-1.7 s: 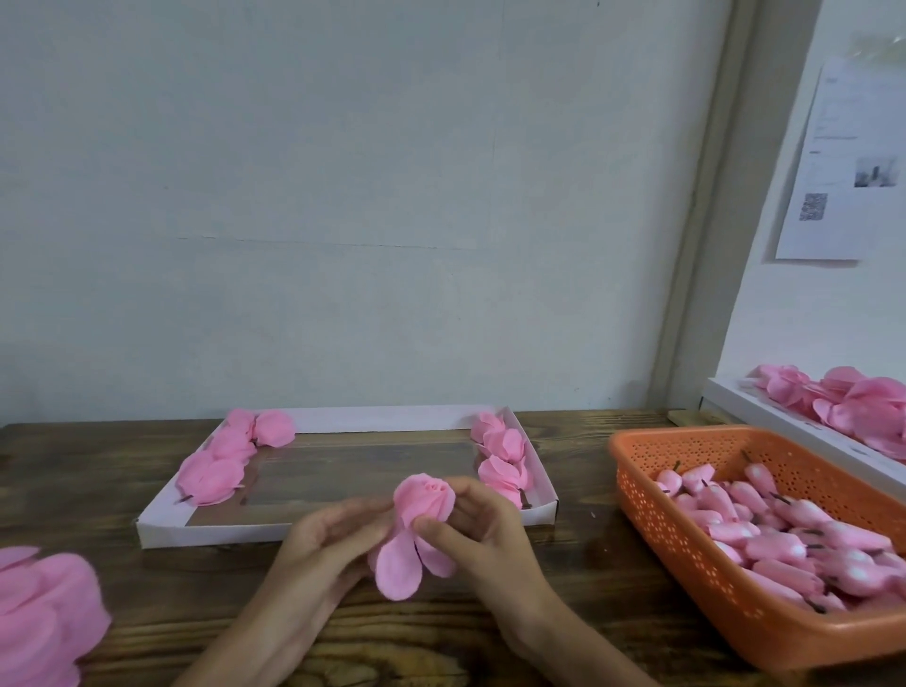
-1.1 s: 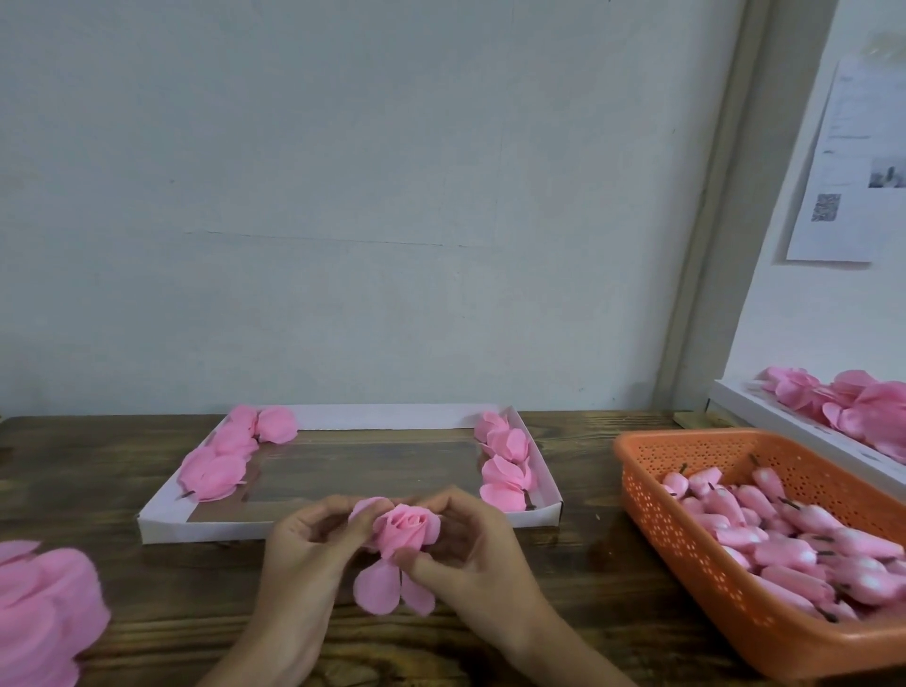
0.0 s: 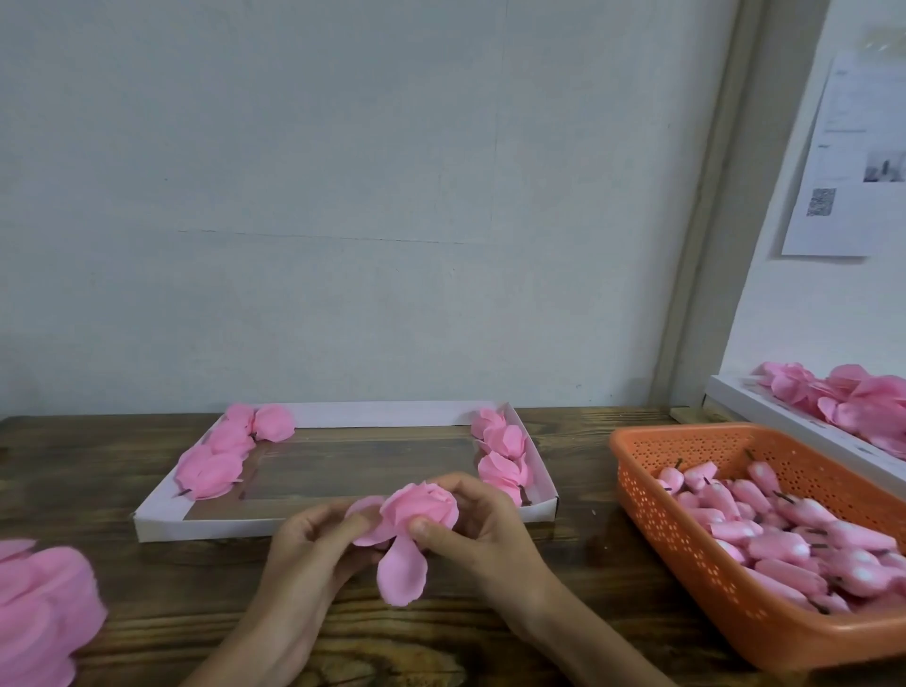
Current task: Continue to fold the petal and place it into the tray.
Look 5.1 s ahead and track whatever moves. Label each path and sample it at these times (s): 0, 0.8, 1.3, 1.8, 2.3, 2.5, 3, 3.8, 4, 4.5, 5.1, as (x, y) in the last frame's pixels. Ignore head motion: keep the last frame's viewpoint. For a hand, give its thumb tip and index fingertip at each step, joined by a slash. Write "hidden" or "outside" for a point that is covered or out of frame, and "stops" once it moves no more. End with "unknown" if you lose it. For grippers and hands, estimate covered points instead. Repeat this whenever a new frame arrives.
pink folded rose: (413, 521) (406, 529) (413, 532) (377, 568) (339, 551) (335, 555) (337, 545) (353, 550) (358, 555) (369, 556) (366, 554)
left hand: (377, 521)/(387, 509) (384, 515)/(396, 510) (364, 502)/(376, 484) (378, 489)/(403, 533) (311, 485)/(358, 520) (310, 457)/(361, 534) (300, 481)/(348, 510) (321, 481)/(364, 515) (335, 484)/(374, 520) (353, 484)/(400, 554) (412, 502)/(407, 541)
right hand: (413, 520)/(412, 497) (403, 525)/(402, 520) (402, 528)/(400, 521) (369, 583)/(401, 554) (343, 602)/(382, 582) (349, 606)/(378, 575) (342, 618)/(370, 557) (364, 563)/(368, 547) (372, 559)/(374, 549) (375, 553)/(396, 528) (382, 554)/(403, 559)

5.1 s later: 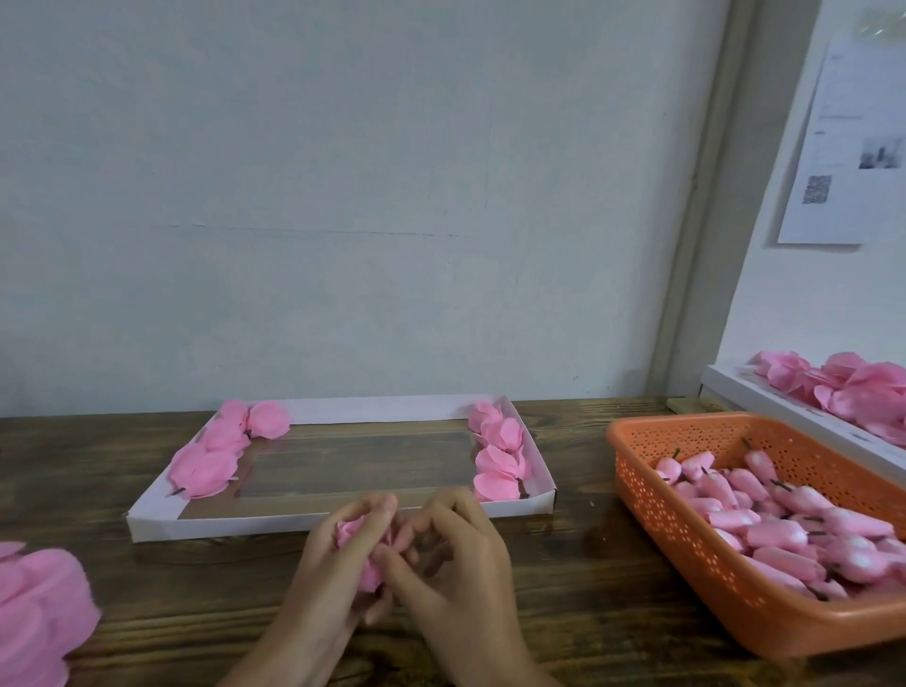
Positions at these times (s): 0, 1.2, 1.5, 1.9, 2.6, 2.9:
pink folded rose: (364, 550) (354, 547) (349, 538) (354, 536) (433, 461) (476, 401)
left hand: (409, 497)/(404, 535) (411, 549)/(382, 546) (399, 542)/(381, 540) (396, 516)/(389, 515) (326, 465)/(372, 473) (372, 486)/(400, 517)
right hand: (380, 549)/(401, 554) (367, 591)/(348, 529) (358, 591)/(344, 519) (355, 573)/(380, 518) (414, 481)/(419, 462) (467, 402)/(480, 395)

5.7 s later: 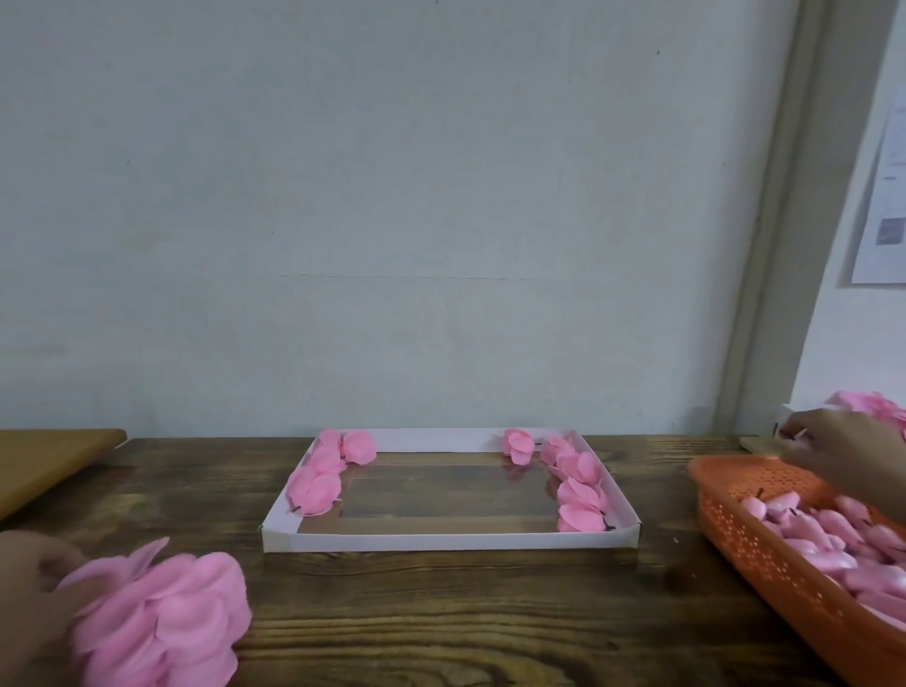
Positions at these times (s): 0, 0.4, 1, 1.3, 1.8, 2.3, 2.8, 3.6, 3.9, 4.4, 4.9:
pink five-petal cutout: hidden hidden (223, 507) (406, 492) (470, 559) (495, 612) (499, 622) (470, 555) (461, 546) stops
pink five-petal cutout: hidden hidden hidden hidden (471, 587) (499, 656) (495, 671) stops
pink foam bud: hidden hidden hidden (603, 465) (545, 542) (551, 569) (553, 572) (537, 527) (513, 521) (508, 544) (504, 539)

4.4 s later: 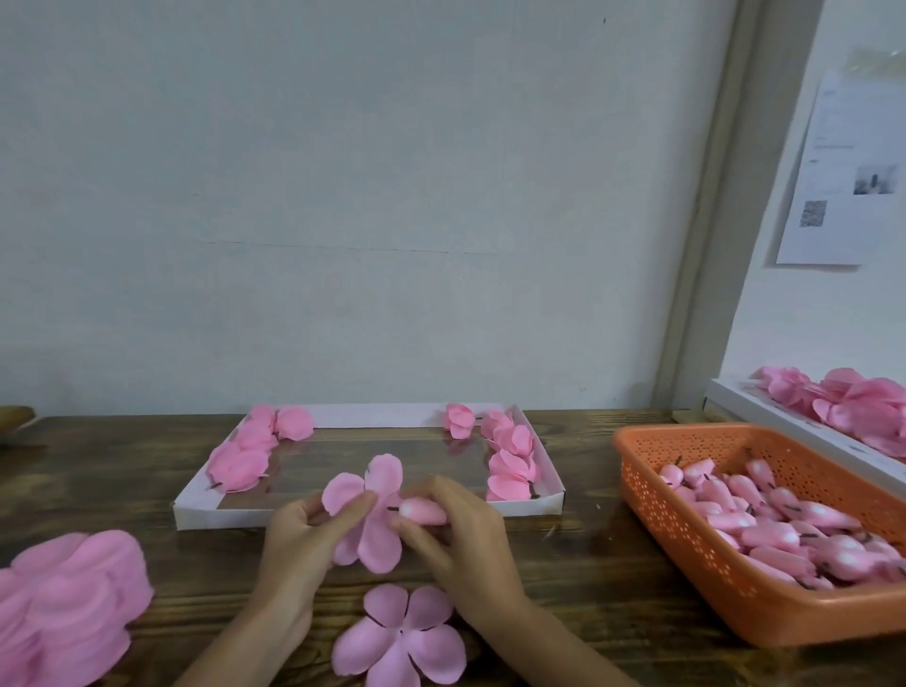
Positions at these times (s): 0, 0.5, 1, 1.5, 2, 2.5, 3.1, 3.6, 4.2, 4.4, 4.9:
pink five-petal cutout: (371, 510) (378, 510) (385, 522) (387, 525) (396, 526) (385, 509) (390, 514) (391, 520) (395, 524) (400, 520) (389, 525)
pink foam bud: (422, 511) (420, 507) (418, 510) (414, 518) (418, 504) (403, 486) (398, 481) (398, 484) (411, 490) (418, 486) (401, 503)
left hand: (379, 494)/(372, 509) (381, 496)/(385, 515) (383, 500)/(388, 515) (392, 511)/(402, 511) (407, 501)/(421, 493) (408, 498)/(396, 500) (397, 498)/(395, 495) (407, 497)/(407, 480) (405, 519)/(397, 485) (387, 518)/(393, 503) (376, 496)/(379, 506)
right hand: (391, 517)/(404, 509) (394, 524)/(416, 504) (393, 524)/(415, 506) (394, 534)/(413, 518) (401, 517)/(406, 512) (400, 506)/(408, 467) (403, 500)/(410, 460) (408, 498)/(412, 471) (406, 501)/(407, 484) (413, 500)/(418, 482) (395, 513)/(399, 494)

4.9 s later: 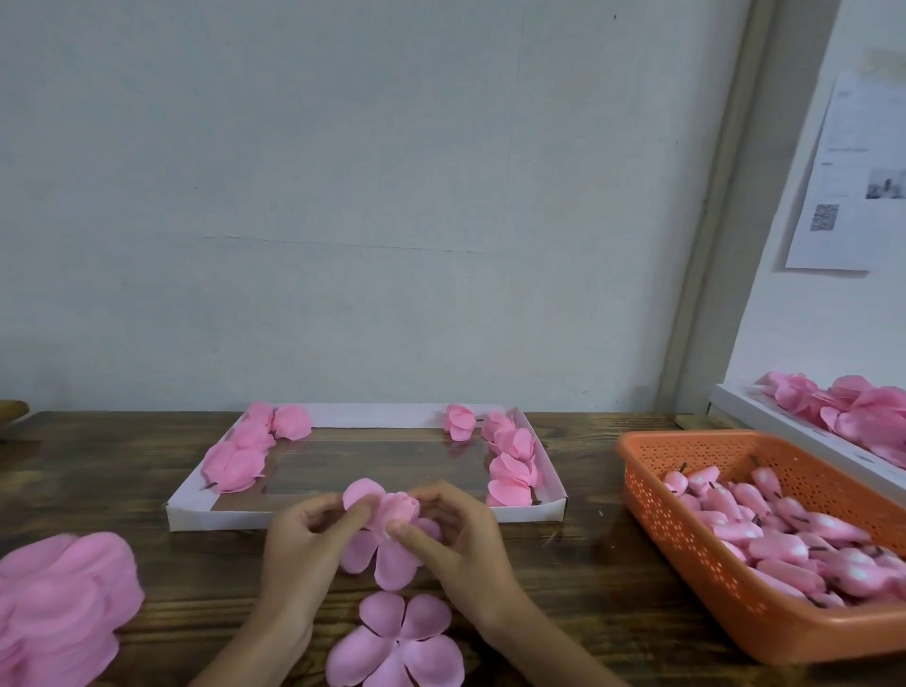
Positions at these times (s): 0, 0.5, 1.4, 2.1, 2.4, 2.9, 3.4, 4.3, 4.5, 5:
pink five-petal cutout: (386, 533) (388, 542) (392, 537) (407, 542) (416, 529) (404, 529) (412, 528) (391, 530) (390, 531) (414, 520)
pink foam bud: (399, 510) (400, 522) (417, 514) (422, 514) (419, 505) (408, 504) (419, 503) (414, 518) (413, 518) (428, 502)
left hand: (374, 501)/(377, 512) (389, 502)/(399, 507) (379, 512)/(376, 503) (415, 513)/(415, 505) (411, 539)/(421, 490) (402, 534)/(411, 494) (408, 536)/(400, 483) (392, 511)/(394, 504) (392, 510)/(397, 512) (382, 518)/(409, 504)
right hand: (393, 520)/(398, 501) (388, 525)/(397, 517) (402, 515)/(401, 504) (395, 517)/(414, 517) (399, 519)/(418, 509) (400, 513)/(424, 504) (410, 508)/(400, 505) (392, 525)/(399, 510) (387, 527)/(403, 519) (406, 510)/(421, 505)

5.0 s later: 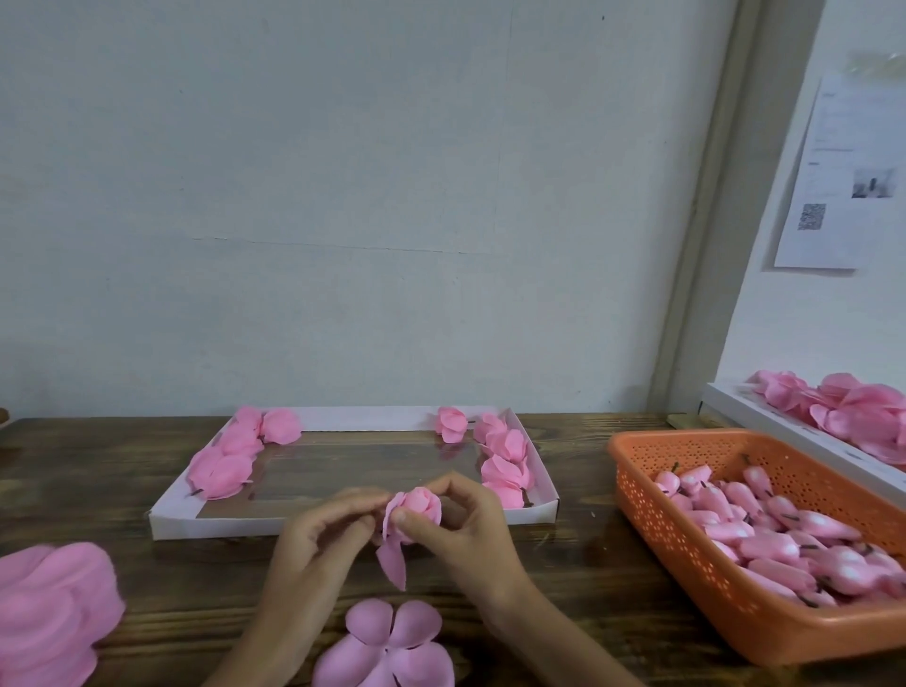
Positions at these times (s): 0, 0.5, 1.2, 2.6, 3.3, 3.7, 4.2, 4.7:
pink five-petal cutout: (403, 524) (369, 547) (320, 545) (350, 550) (351, 544) (358, 548) (361, 548) (349, 547)
pink foam bud: (418, 506) (369, 534) (312, 528) (348, 524) hidden hidden hidden hidden
left hand: (371, 522)/(398, 508) (353, 488)/(397, 507) (296, 507)/(332, 508) (319, 480)/(359, 505) (323, 481)/(363, 499) (323, 481)/(368, 500) (330, 485)/(372, 505) (314, 482)/(363, 497)
right hand: (395, 514)/(410, 509) (356, 561)/(404, 539) (329, 581)/(364, 551) (346, 560)/(374, 560) (353, 565)/(364, 561) (367, 548)/(379, 544) (372, 544)/(383, 542) (358, 553)/(341, 533)

